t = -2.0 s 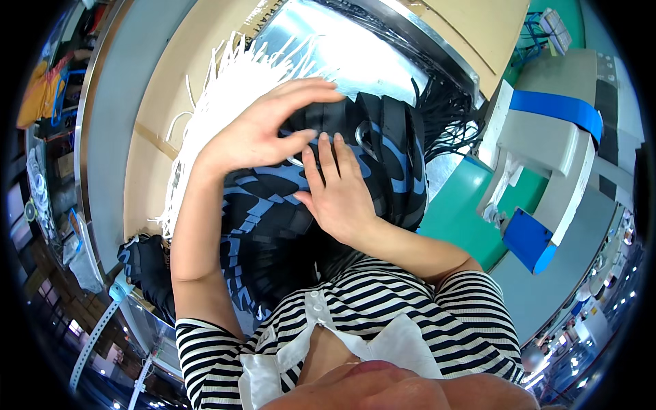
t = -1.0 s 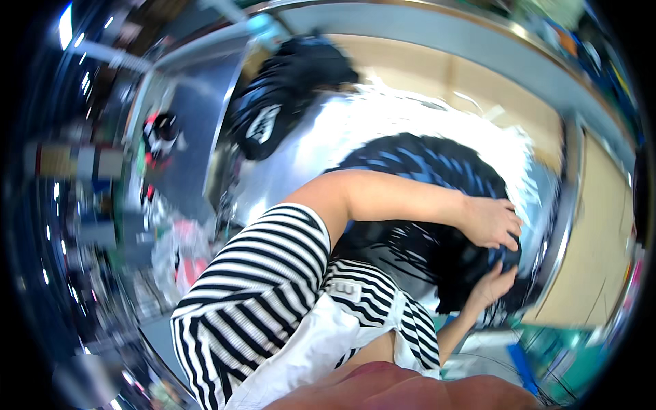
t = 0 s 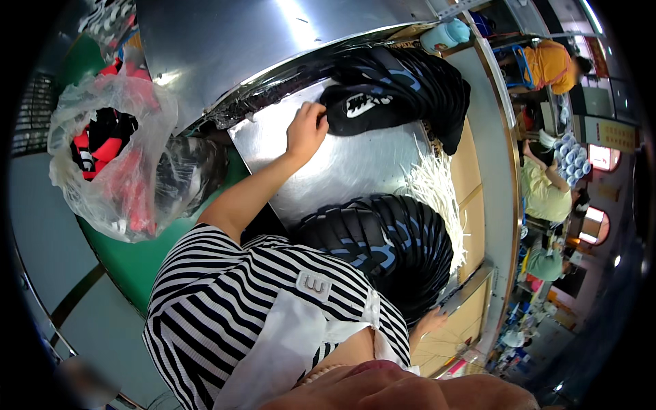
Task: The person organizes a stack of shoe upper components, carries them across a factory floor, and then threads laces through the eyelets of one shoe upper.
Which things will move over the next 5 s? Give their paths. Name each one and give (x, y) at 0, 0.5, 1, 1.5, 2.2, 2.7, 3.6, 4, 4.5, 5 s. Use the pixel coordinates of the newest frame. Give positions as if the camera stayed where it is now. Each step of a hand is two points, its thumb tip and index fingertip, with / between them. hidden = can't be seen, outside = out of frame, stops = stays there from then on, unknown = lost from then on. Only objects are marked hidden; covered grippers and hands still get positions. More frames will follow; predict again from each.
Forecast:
small bunch of black and blue shoe uppers: (361, 108) (354, 116) (361, 107) (360, 109) (360, 116) (361, 120) (362, 126) (329, 188) (317, 288) (354, 261)
left hand: (324, 119)/(322, 112) (337, 148)/(337, 133) (337, 94)/(338, 58) (337, 108)/(340, 88) (345, 94)/(350, 58) (337, 121)/(350, 97) (349, 119)/(359, 86) (304, 146)/(318, 119) (270, 249)/(283, 235) (301, 263)/(324, 233)
right hand: (438, 306)/(448, 310) (359, 144)/(339, 128) (364, 135)/(349, 116) (364, 137)/(361, 98) (370, 142)/(364, 108) (352, 155)/(346, 126) (380, 160)/(388, 144) (366, 272)/(395, 244) (366, 233)/(378, 216) (374, 241)/(388, 222)

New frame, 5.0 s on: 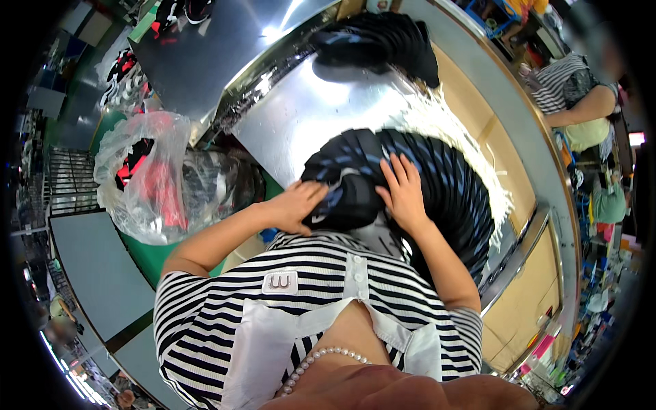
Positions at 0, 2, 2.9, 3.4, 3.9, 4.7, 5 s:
smaller stack of black and blue shoe uppers: (377, 46) (379, 54) (380, 60) (393, 49) (385, 49) (471, 242) (458, 277)
left hand: (313, 227)/(327, 190) (355, 40)/(363, 28) (383, 31)/(399, 25) (363, 59)/(385, 33) (387, 29)/(410, 27) (484, 169)/(524, 202) (486, 270)/(495, 285)
right hand: (380, 188)/(384, 161) (403, 36)/(405, 32) (389, 46)/(390, 42) (437, 33)/(435, 47) (412, 42)/(426, 35) (476, 290)/(464, 292) (502, 295)/(509, 280)

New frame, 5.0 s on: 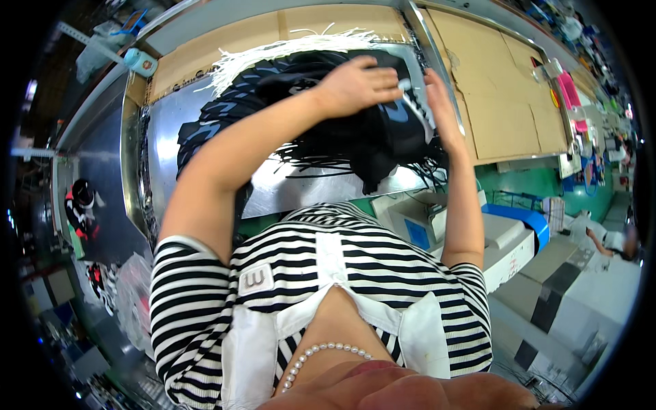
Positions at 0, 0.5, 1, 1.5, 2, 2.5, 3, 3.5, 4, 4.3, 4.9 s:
smaller stack of black and blue shoe uppers: (374, 128) (387, 121) stops
small bunch of black and blue shoe uppers: hidden (214, 203) (214, 224) (287, 77) (291, 89) (309, 69) (311, 62) stops
small bunch of black and blue shoe uppers: hidden hidden (206, 153) (206, 153) (206, 153) (206, 153) (205, 160) (209, 119) (247, 167) (261, 175) (261, 175)
left hand: (374, 92)/(399, 90) (231, 195)/(240, 197) (199, 213)/(203, 205) (319, 78)/(319, 74) (322, 87)/(317, 75) (317, 78)/(324, 74) (229, 135)/(234, 137) (226, 116)/(228, 114) (229, 167)/(234, 167) (274, 159)/(279, 163) (293, 163)/(281, 161)
right hand: (425, 88)/(425, 74) (391, 99)/(414, 76) (425, 91)/(432, 79) (417, 94)/(414, 88) (424, 101)/(421, 95) (429, 102)/(429, 96) stops

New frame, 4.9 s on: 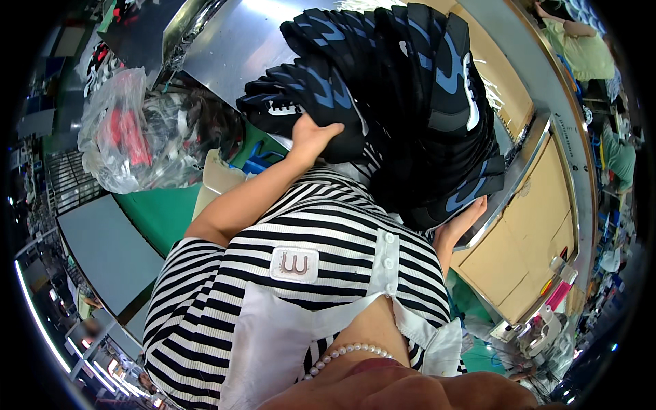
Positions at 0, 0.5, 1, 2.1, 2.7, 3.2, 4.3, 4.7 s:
large stack of black and blue shoe uppers: (425, 113) (425, 113) (437, 91) (435, 96) (455, 94) (521, 332) outside (212, 401)
smaller stack of black and blue shoe uppers: (446, 179) (446, 179) (450, 170) (451, 163) (487, 205) (445, 353) outside (182, 385)
small bunch of black and blue shoe uppers: (436, 70) (436, 70) (436, 70) (445, 83) hidden hidden outside outside
small bunch of black and blue shoe uppers: (305, 108) (347, 28) (397, 32) (389, 29) outside hidden outside outside
left hand: (340, 125)/(332, 111) (394, 63)/(384, 51) (418, 70)/(417, 59) (366, 57)/(372, 62) (364, 5)/(377, 14) (478, 19)/(495, 45) outside outside/(247, 405)
right hand: (482, 200)/(482, 190) (475, 200)/(475, 193) (469, 199)/(455, 191) (450, 187)/(449, 185) (491, 219)/(487, 208) (476, 367)/(492, 336) (198, 406)/(201, 402) (173, 380)/(174, 372)

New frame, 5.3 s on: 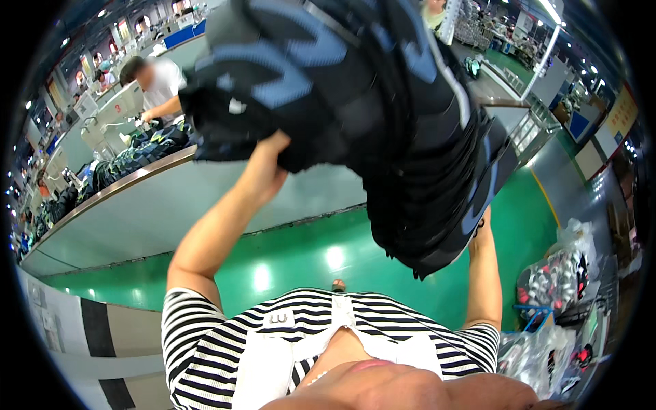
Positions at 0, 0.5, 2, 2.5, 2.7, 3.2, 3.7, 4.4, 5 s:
large stack of black and blue shoe uppers: (374, 113) (410, 47) (384, 90) (371, 78) stops
smaller stack of black and blue shoe uppers: (441, 195) (420, 72) (395, 105) (368, 77) hidden hidden hidden hidden hidden
small bunch of black and blue shoe uppers: (410, 72) hidden (382, 70) hidden hidden hidden hidden hidden hidden
small bunch of black and blue shoe uppers: (277, 87) hidden (356, 68) hidden hidden hidden hidden hidden hidden
left hand: (290, 132)/(300, 120) (344, 12)/(351, 13) (362, 85)/(353, 89) (281, 71)/(284, 72) (215, 89)/(217, 88) (211, 114)/(216, 110) (212, 97)/(212, 91) (215, 118)/(213, 108) (214, 122)/(212, 108)
right hand: (479, 177)/(463, 172) (459, 67)/(449, 70) (418, 102)/(424, 92) (378, 84)/(374, 77) (355, 79)/(350, 73) (254, 80)/(251, 78) (226, 96)/(222, 90) (218, 103)/(215, 101) (224, 105)/(230, 100)

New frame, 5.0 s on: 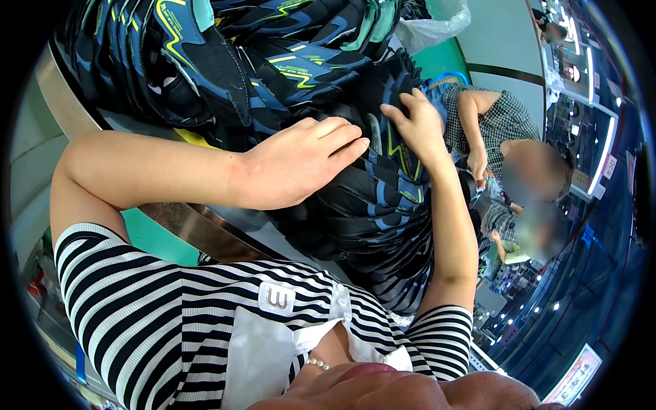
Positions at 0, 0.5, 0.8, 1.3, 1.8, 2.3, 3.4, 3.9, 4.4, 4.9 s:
bunch of black, blue and yellow shoe uppers: (390, 118) (383, 115) (377, 115) (397, 121) (385, 116) (385, 120) (405, 126) (407, 132) hidden hidden
left hand: (323, 174)/(364, 143) (333, 144)/(340, 131) (341, 140)/(342, 134) (361, 158)/(369, 144) (332, 190)/(347, 161) (336, 192)/(358, 162) (360, 201)/(367, 167) (350, 225)/(388, 207) (325, 230)/(356, 190) (426, 303)/(444, 290)
right hand: (384, 108)/(402, 111) (397, 132)/(416, 139) (391, 140)/(407, 141) (407, 147)/(433, 140) (396, 153)/(421, 140) (401, 156)/(419, 141) (409, 180)/(448, 134) (413, 176)/(454, 147) unknown

